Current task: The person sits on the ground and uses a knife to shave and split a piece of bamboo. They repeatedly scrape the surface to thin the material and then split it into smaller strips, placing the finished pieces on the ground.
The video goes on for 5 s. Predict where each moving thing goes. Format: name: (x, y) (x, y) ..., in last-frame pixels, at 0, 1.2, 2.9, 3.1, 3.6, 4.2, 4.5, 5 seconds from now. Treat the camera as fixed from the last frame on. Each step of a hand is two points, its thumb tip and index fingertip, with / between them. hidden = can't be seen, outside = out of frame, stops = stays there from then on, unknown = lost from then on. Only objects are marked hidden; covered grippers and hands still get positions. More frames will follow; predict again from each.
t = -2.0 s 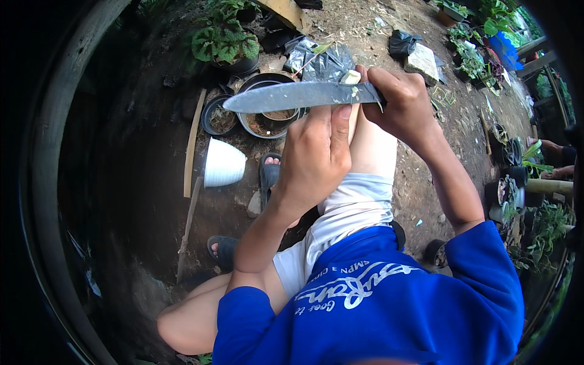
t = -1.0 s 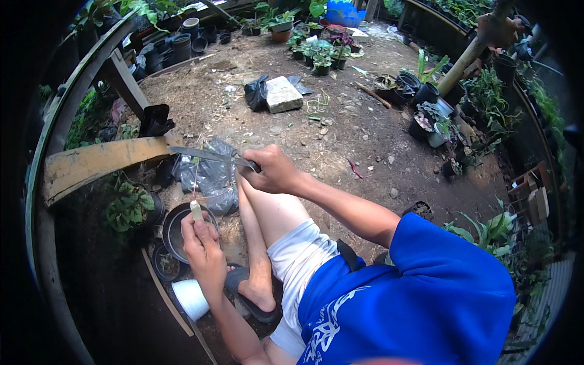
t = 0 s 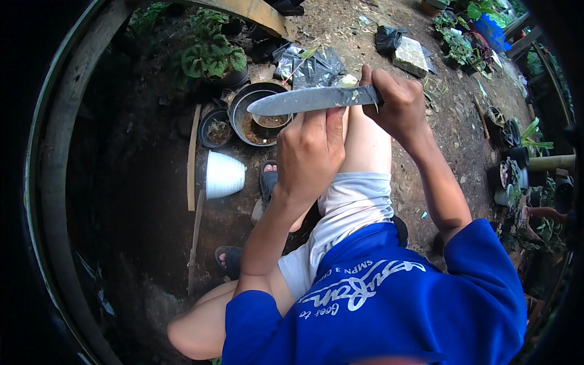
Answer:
large knife with dark handle: (316, 99) (369, 56) (279, 124) (282, 111) (284, 102) (311, 113) (474, 74) (301, 137)
short pale bamboo piece: (346, 85) (306, 77) (322, 101) (326, 97) (331, 94) (339, 98) (273, 116) (262, 113)
left hand: (339, 106)/(334, 100) (308, 82)/(309, 75) (323, 116)/(322, 109) (325, 110)/(320, 100) (328, 109)/(323, 99) (336, 113)/(333, 109) (272, 129)/(278, 139) (258, 114)/(278, 113)
right hand: (359, 77)/(374, 88) (386, 90)/(396, 93) (341, 116)/(348, 111) (343, 112)/(341, 101) (340, 111)/(343, 107) (352, 92)/(366, 101) (458, 81)/(460, 96) (309, 144)/(314, 137)

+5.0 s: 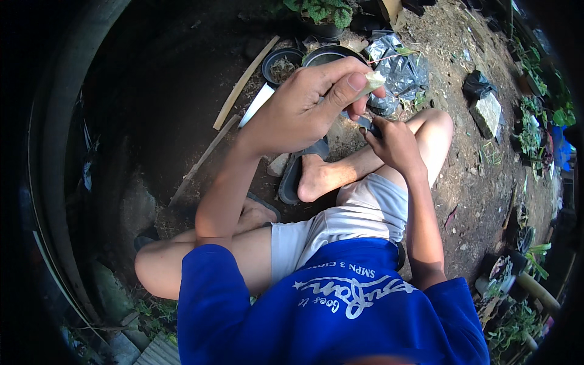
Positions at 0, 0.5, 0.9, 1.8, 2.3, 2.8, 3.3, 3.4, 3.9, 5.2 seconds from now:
large knife with dark handle: (365, 122) (310, 124) (319, 119) hidden hidden hidden hidden hidden hidden hidden
short pale bamboo piece: (367, 85) (223, 104) (190, 144) (205, 181) (211, 166) (155, 153) (201, 184) (197, 185) (203, 162) (201, 164)
left hand: (368, 84)/(378, 94) (247, 63)/(251, 57) (185, 135)/(177, 134) (194, 176)/(199, 173) (203, 176)/(207, 169) (166, 159)/(166, 152) (207, 181)/(203, 179) (206, 181)/(201, 180) (206, 165)/(202, 164) (203, 165)/(200, 165)
right hand: (368, 134)/(376, 130) (333, 136)/(341, 131) (338, 131)/(343, 125) (400, 114)/(401, 108) (398, 172)/(398, 171) (462, 85)/(456, 80) (237, 134)/(238, 130) (231, 147)/(232, 143) (218, 144)/(215, 141) (218, 143)/(216, 140)

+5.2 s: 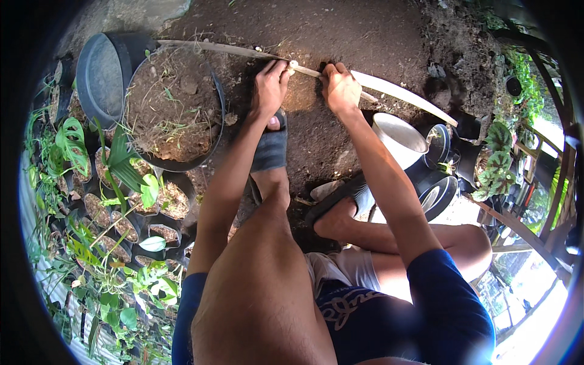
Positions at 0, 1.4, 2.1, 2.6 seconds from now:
dark rounded rock: (439, 92) (438, 78) (282, 74) (296, 64)
right hand: (325, 78)/(327, 74) (429, 88)/(448, 79) (279, 97)/(284, 54) (286, 87)/(300, 44)

